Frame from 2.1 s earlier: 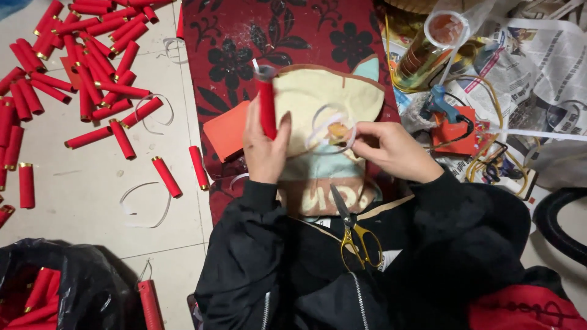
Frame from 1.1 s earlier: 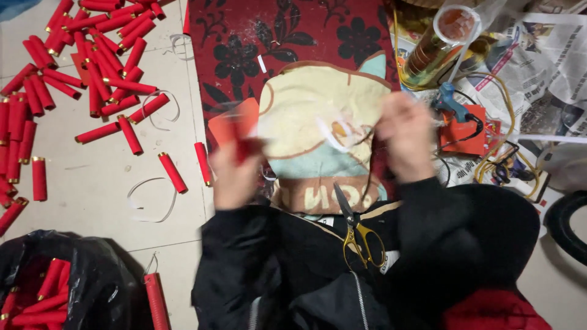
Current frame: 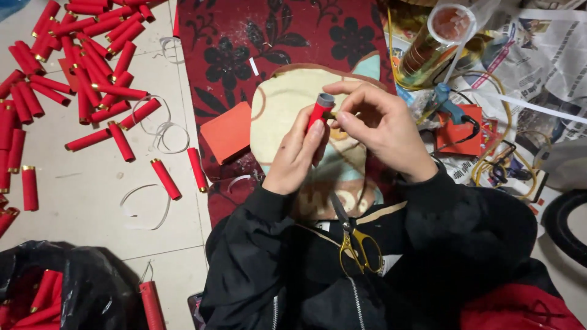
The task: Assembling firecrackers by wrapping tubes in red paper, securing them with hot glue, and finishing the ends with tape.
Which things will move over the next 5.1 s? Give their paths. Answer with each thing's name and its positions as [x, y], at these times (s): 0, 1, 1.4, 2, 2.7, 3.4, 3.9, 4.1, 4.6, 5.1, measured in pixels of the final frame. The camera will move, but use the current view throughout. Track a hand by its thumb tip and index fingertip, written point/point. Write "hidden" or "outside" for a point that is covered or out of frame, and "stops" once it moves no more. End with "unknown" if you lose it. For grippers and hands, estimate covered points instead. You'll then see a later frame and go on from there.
gray plastic rod: [317, 124] [306, 126] [308, 133] [317, 166] [315, 171] [317, 176] [319, 174] [317, 176] [312, 176] [311, 178]
red paper tube: [317, 117] [301, 119] [304, 123] [317, 150] [305, 155] [305, 157] [308, 157] [308, 158] [301, 156] [304, 159]
gold tape strip: [332, 116] [324, 115] [323, 111] [324, 115] [318, 117] [314, 117] [315, 120] [317, 118] [338, 161] [332, 134]
left hand: [318, 122]/[330, 102] [307, 110]/[316, 105] [308, 116]/[309, 102] [306, 113]/[320, 110] [307, 114]/[318, 114] [301, 115]/[314, 115] [310, 117]/[322, 117] [308, 118]/[322, 118] [302, 115]/[314, 110] [301, 115]/[305, 117]
right hand: [338, 115]/[339, 116] [334, 121]/[336, 120] [337, 116]/[344, 120] [325, 115]/[330, 116] [325, 117]/[329, 116] [320, 118]/[326, 118] [314, 120]/[323, 120] [323, 117]/[331, 118] [361, 213]/[368, 210] [347, 282]/[355, 233]

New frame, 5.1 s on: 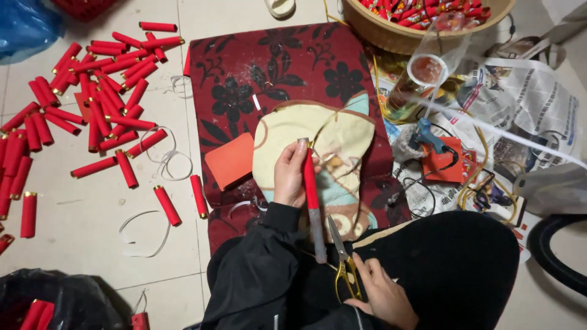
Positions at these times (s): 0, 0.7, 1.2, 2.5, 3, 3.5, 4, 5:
gray plastic rod: [312, 200] [313, 201] [313, 199] [310, 191] [327, 200] [339, 151] [332, 111] [331, 146]
red paper tube: [309, 177] [309, 180] [310, 179] [299, 178] [166, 162] [186, 147] stops
red paper sheet rolled into a tube: hidden hidden hidden hidden hidden [230, 156] [285, 130] [309, 143]
gold-handled scissors: [346, 263] [375, 263] [340, 189] [342, 229] stops
gold tape strip: [332, 158] [329, 123] [327, 121] [341, 157] stops
left hand: [303, 143]/[306, 145] [296, 145]/[302, 147] [302, 149]/[301, 145] [293, 142]/[298, 144] [144, 149]/[159, 153] [249, 176]/[244, 156] [276, 151]/[282, 138] [304, 152]/[300, 144]
right hand: [347, 305]/[353, 254] [366, 276]/[374, 249] [337, 192]/[329, 206] [325, 224]/[323, 218] [350, 219]/[344, 211] [358, 181]/[351, 181] [364, 137]/[358, 121] [342, 140]/[345, 137]

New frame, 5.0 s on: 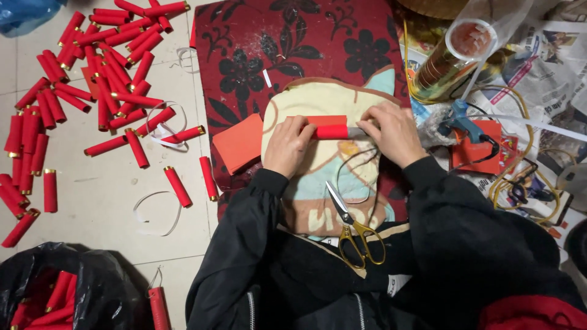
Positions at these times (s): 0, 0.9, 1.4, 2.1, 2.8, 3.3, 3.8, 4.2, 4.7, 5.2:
gray plastic rod: [347, 133] [351, 133] [341, 141] [338, 141] [342, 141] [339, 141] [338, 141] [338, 140] stops
red paper sheet rolled into a tube: [321, 128] [322, 130] [318, 139] [317, 140] [318, 142] [317, 141] [316, 142] [315, 141] stops
blue hot glue gun: [463, 123] [463, 123] [463, 123] [463, 123] [463, 123] [463, 123] [463, 123] [489, 94] [339, 122] [318, 124]
gold tape strip: [353, 159] [353, 159] [353, 159] [353, 159] [385, 154] [485, 177] [479, 184] stops
left hand: [315, 138]/[311, 129] [310, 141]/[312, 135] [301, 147]/[300, 142] [305, 149]/[301, 140] [318, 160]/[318, 140] [315, 160]/[316, 139] stops
right hand: [360, 126]/[363, 122] [361, 140]/[359, 129] [335, 149]/[335, 137] [337, 145]/[342, 138] [467, 106]/[479, 110] [474, 127]/[493, 138] [483, 124]/[494, 122] [483, 112]/[499, 102] [339, 136]/[352, 133] [326, 136]/[330, 125]

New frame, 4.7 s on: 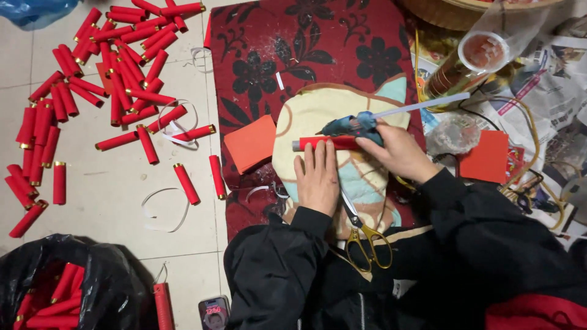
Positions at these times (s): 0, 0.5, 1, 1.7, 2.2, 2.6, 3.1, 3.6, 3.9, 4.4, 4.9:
gray plastic rod: [350, 143] [352, 140] [351, 141] [355, 139] [356, 136] [351, 136] [395, 145] [335, 176] [338, 183] [330, 181] [345, 194]
red paper sheet rolled into a tube: [328, 143] [327, 143] [330, 142] [333, 139] [333, 137] [327, 137] [378, 137] [333, 156] [337, 162] [327, 157] [345, 179]
blue hot glue gun: [356, 126] [334, 128] [389, 127] [488, 121] [480, 132] stops
gold tape strip: [505, 192] [505, 192] [505, 192] [505, 192] [505, 192] [505, 192] [505, 192] [505, 192] [505, 192] [474, 196] [407, 214]
left hand: [327, 169]/[331, 142] [328, 167]/[329, 142] [328, 169]/[330, 142] [328, 155]/[331, 133] [327, 149]/[333, 129] [318, 151]/[311, 123] [313, 139]/[308, 116] [327, 143]/[337, 135] [331, 148]/[339, 144] [317, 141]/[333, 137] [341, 158]/[374, 157]
right hand: [356, 140]/[369, 138] [342, 140]/[346, 129] [394, 142]/[410, 137] [477, 134]/[503, 132] [345, 143]/[341, 134] [346, 142]/[341, 134] [392, 151]/[390, 135] [350, 149]/[351, 148] [345, 175]/[355, 173] [458, 196]/[475, 204] [412, 215]/[420, 233]

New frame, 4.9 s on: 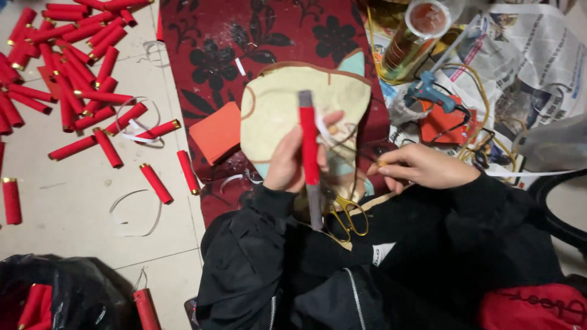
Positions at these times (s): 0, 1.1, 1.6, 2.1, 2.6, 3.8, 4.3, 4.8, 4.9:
gray plastic rod: [311, 160] [297, 152] [283, 145] [277, 141] [293, 147] stops
red paper sheet rolled into a tube: [309, 145] [299, 139] [279, 127] [275, 129] [291, 134] stops
gold tape strip: [362, 156] [329, 152] [305, 135] [299, 118] [304, 121] [312, 114] stops
left hand: [302, 124]/[335, 121] [294, 119]/[312, 113] [266, 110]/[285, 105] [275, 122]/[283, 107] [285, 122]/[296, 110] [277, 115]/[295, 108] [285, 118]/[298, 110] stops
right hand: [377, 173]/[387, 189] [342, 173]/[340, 197] [321, 144]/[308, 124] [313, 126]/[306, 116] [311, 124]/[305, 111] [321, 119]/[315, 116] [319, 119]/[316, 116] [320, 119]/[325, 118] [318, 118]/[324, 117]

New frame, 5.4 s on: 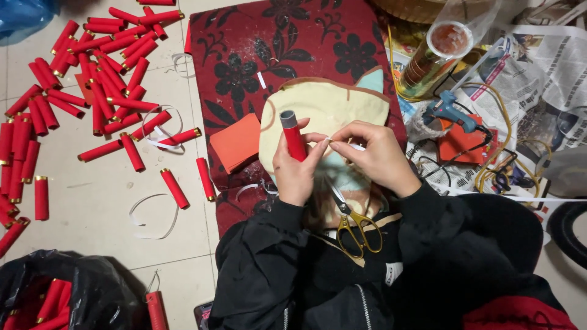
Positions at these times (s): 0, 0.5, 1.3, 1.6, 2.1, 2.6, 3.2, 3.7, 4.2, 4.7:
gray plastic rod: [299, 156] [307, 151] [301, 160] [304, 162] [310, 161] [309, 164] [313, 174] [317, 179] [323, 189] [326, 189]
red paper sheet rolled into a tube: [295, 146] [306, 145] [296, 146] [303, 149] [310, 152] [310, 154] [313, 164] [317, 172] [323, 177] [326, 176]
gold tape strip: [330, 140] [332, 142] [333, 145] [334, 135] [319, 132] [321, 134] [339, 139] [340, 138] [339, 141] [336, 142]
left hand: [327, 141]/[307, 120] [329, 143]/[317, 119] [325, 143]/[312, 119] [294, 124]/[313, 115] [299, 134]/[312, 112] [305, 132]/[314, 117] [310, 136]/[317, 122] [311, 140]/[318, 135] [317, 144]/[330, 139] [325, 143]/[326, 134]
right hand: [333, 145]/[330, 140] [334, 144]/[335, 142] [339, 151]/[341, 151] [341, 141]/[342, 143] [327, 138]/[330, 138] [327, 141]/[332, 139] [365, 147]/[372, 151] [360, 136]/[370, 145] [356, 143]/[361, 148] [346, 141]/[355, 148]

